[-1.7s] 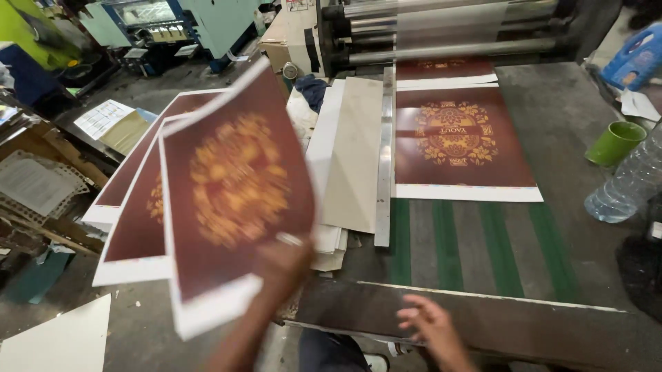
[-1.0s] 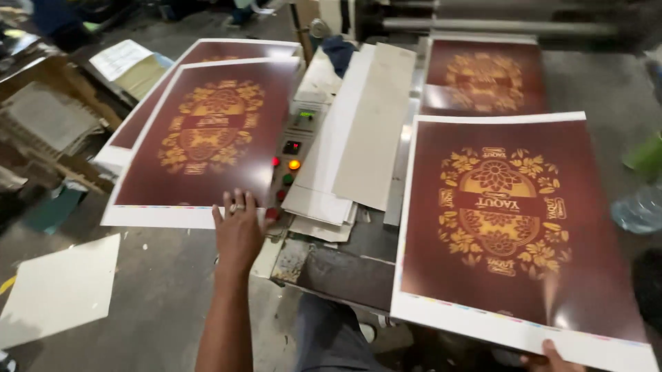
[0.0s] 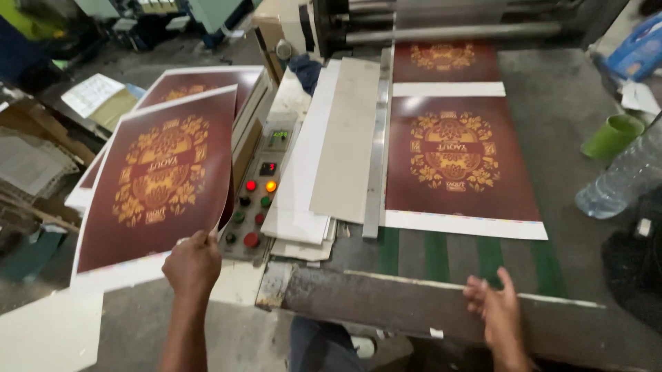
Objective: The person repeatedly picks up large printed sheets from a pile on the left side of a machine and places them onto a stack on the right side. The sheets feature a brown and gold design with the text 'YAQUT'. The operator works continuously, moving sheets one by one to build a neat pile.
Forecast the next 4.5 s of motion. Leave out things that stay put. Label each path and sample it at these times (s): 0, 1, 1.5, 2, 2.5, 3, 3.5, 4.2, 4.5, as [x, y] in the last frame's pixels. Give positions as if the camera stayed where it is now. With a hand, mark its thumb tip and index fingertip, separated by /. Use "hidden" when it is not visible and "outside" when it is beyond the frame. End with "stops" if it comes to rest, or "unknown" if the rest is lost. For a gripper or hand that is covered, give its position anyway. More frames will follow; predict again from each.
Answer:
brown and gold YAQUT sheet: [161, 170] [395, 198] [479, 219] [458, 164] [431, 128] [431, 128] [431, 128] [431, 128] hidden
brown and gold YAQUT sheet: hidden [215, 195] [211, 173] [211, 194] [287, 211] [377, 217] [470, 227] [439, 154] [437, 125]
left hand: [214, 233]/[205, 244] [339, 284]/[327, 255] [248, 262]/[243, 252] [251, 263]/[250, 262] [380, 300]/[374, 285] [218, 215]/[187, 201] [189, 210]/[180, 216] [189, 205]/[172, 208] [187, 203]/[174, 204]
right hand: [487, 282]/[503, 270] [465, 304]/[465, 294] [551, 336]/[556, 325] [508, 238]/[506, 233] [396, 299]/[393, 273] [495, 329]/[494, 314] outside/[600, 370] [518, 246]/[518, 238] [504, 241]/[506, 236]

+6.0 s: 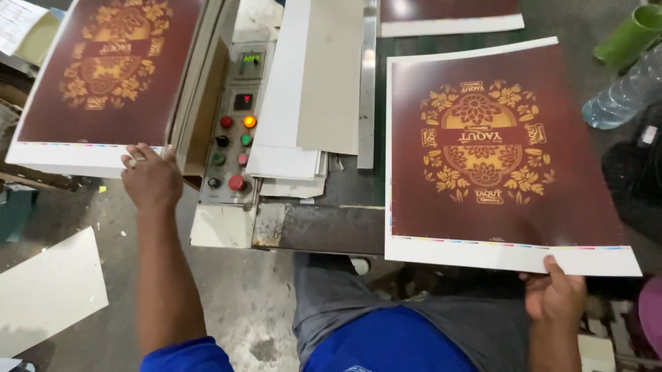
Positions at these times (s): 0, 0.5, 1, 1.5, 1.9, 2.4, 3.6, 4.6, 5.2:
brown and gold YAQUT sheet: [484, 143] [446, 90] [427, 30] [427, 30] [427, 30] [427, 30] hidden hidden hidden
brown and gold YAQUT sheet: [114, 52] [109, 62] [93, 58] [265, 151] [412, 137] [453, 126] outside stops
brown and gold YAQUT sheet: hidden hidden hidden [80, 61] [80, 61] [88, 48] [284, 146] [448, 108] outside
brown and gold YAQUT sheet: hidden hidden hidden hidden hidden hidden [91, 58] [95, 52] [206, 128]
left hand: [172, 149]/[139, 144] [157, 156]/[148, 162] [132, 151]/[134, 155] [401, 218]/[390, 222] [212, 155]/[197, 154] [157, 158]/[137, 162] [400, 224]/[382, 222] [134, 158]/[133, 164] [359, 193]/[352, 197]
right hand: [545, 258]/[554, 245] [506, 160]/[507, 155] [469, 206]/[464, 193] [370, 239]/[371, 223] [479, 238]/[481, 229] [513, 224]/[515, 215] [373, 240]/[371, 229] [503, 202]/[501, 196] [404, 236]/[398, 220]

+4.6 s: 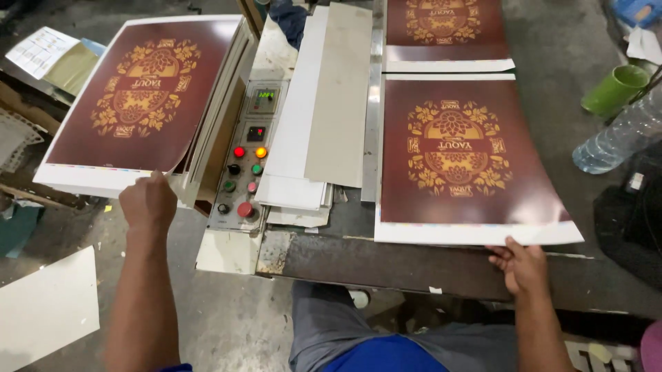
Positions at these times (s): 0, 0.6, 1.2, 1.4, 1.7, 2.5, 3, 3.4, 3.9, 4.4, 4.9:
brown and gold YAQUT sheet: [455, 148] [446, 48] [446, 48] [446, 48] [446, 48] [446, 48] [446, 48] hidden hidden hidden hidden
brown and gold YAQUT sheet: [145, 88] [254, 162] [427, 176] [478, 183] [479, 192] [475, 52] [475, 52] [475, 52] [475, 52] [475, 52] hidden
brown and gold YAQUT sheet: hidden [148, 89] [148, 89] [148, 89] [154, 89] [212, 189] [306, 218] [436, 179] [502, 199] [478, 148] [479, 101]
brown and gold YAQUT sheet: hidden hidden hidden hidden hidden [156, 86] [156, 86] [156, 86] [179, 90] [161, 89] [244, 144]
left hand: [161, 180]/[159, 186] [372, 223]/[365, 227] [215, 175]/[166, 165] [193, 177]/[161, 169] [180, 182]/[168, 185] [314, 233]/[311, 238] [418, 260]/[403, 247] [208, 175]/[176, 166] [193, 186]/[178, 189] [166, 177]/[160, 186] [311, 214]/[308, 217]
right hand: [509, 239]/[508, 233] [412, 267]/[406, 252] [499, 285]/[500, 277] [549, 301]/[552, 285] [553, 308]/[558, 291] [491, 248]/[491, 236] [414, 280]/[409, 278] [511, 294]/[512, 285] [562, 324]/[563, 317] [517, 241]/[519, 234] [435, 271]/[429, 257]

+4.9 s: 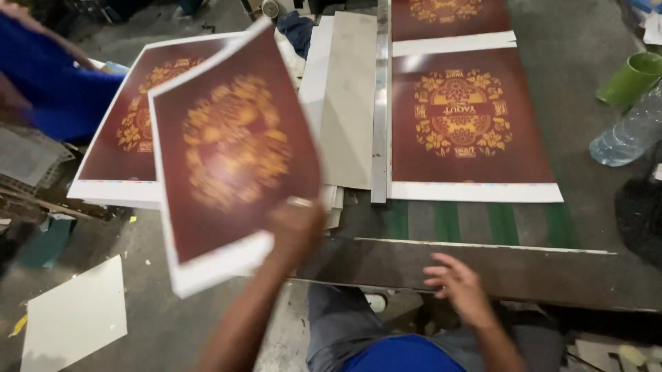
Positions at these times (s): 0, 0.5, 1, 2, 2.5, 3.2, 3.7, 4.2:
brown and gold YAQUT sheet: [236, 143] [360, 188] [475, 185] [423, 62] stops
brown and gold YAQUT sheet: [145, 109] [145, 109] [145, 109] [226, 178] [334, 199] [481, 200] [472, 189] [467, 21]
brown and gold YAQUT sheet: hidden hidden hidden [161, 96] [161, 96] [163, 96] [164, 98] [233, 182]
left hand: [315, 214]/[312, 217] [331, 218]/[323, 210] [195, 184]/[173, 193] [326, 236]/[321, 243] [405, 250]/[395, 239] [198, 187]/[179, 196] [157, 165]/[156, 179] [323, 237]/[320, 238]
right hand: [441, 273]/[436, 259] [456, 278]/[454, 272] [574, 319]/[577, 309] [518, 243]/[514, 237] [426, 293]/[420, 280] [561, 320]/[566, 309] [533, 299]/[533, 289] [502, 253]/[498, 248]

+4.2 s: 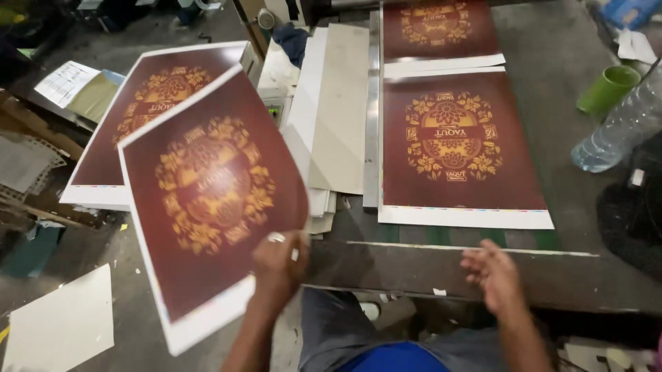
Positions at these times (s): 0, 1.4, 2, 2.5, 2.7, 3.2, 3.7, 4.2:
brown and gold YAQUT sheet: [215, 184] [470, 206] [449, 160] [445, 125] [447, 107] [464, 60] stops
brown and gold YAQUT sheet: [160, 100] [152, 101] [157, 107] [173, 117] [225, 149] [263, 171] [363, 165] [455, 161]
left hand: [306, 239]/[303, 240] [185, 188]/[167, 193] [151, 170]/[139, 175] [201, 164]/[193, 173] [283, 192]/[274, 201] [332, 233]/[328, 235] [376, 240]/[374, 223] [205, 197]/[175, 193]
right hand: [481, 253]/[478, 249] [544, 322]/[549, 314] [494, 250]/[497, 244] [465, 258]/[470, 242] [459, 184]/[481, 163] [433, 177]/[441, 160] [433, 260]/[430, 253] [513, 255]/[513, 247]

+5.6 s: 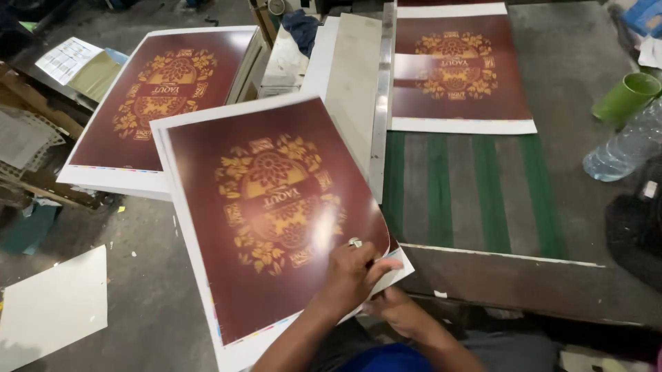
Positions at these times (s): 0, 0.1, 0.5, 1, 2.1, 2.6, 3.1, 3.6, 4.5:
brown and gold YAQUT sheet: [279, 205] [291, 198] [322, 167] [220, 164] [374, 190] [487, 191] [474, 155] [467, 52] [467, 52]
brown and gold YAQUT sheet: hidden [193, 202] [382, 202] [492, 160] [452, 54] [452, 54] [452, 54] [452, 54] hidden
brown and gold YAQUT sheet: [165, 93] [165, 93] [165, 93] [165, 93] [165, 93] [165, 93] [172, 91] [144, 99] [447, 174]
left hand: [398, 264]/[373, 263] [385, 260]/[369, 263] [167, 245]/[171, 256] [82, 296]/[94, 297] [445, 271]/[433, 251] [207, 187]/[172, 177] [187, 176]/[183, 183] [186, 168]/[183, 177] [267, 214]/[260, 210]
right hand: [363, 302]/[361, 282] [373, 298]/[364, 281] [464, 281]/[463, 273] [554, 266]/[559, 257] [445, 285]/[450, 276] [549, 318]/[551, 306] [525, 246]/[527, 240] [482, 279]/[476, 266] [526, 310]/[530, 301]

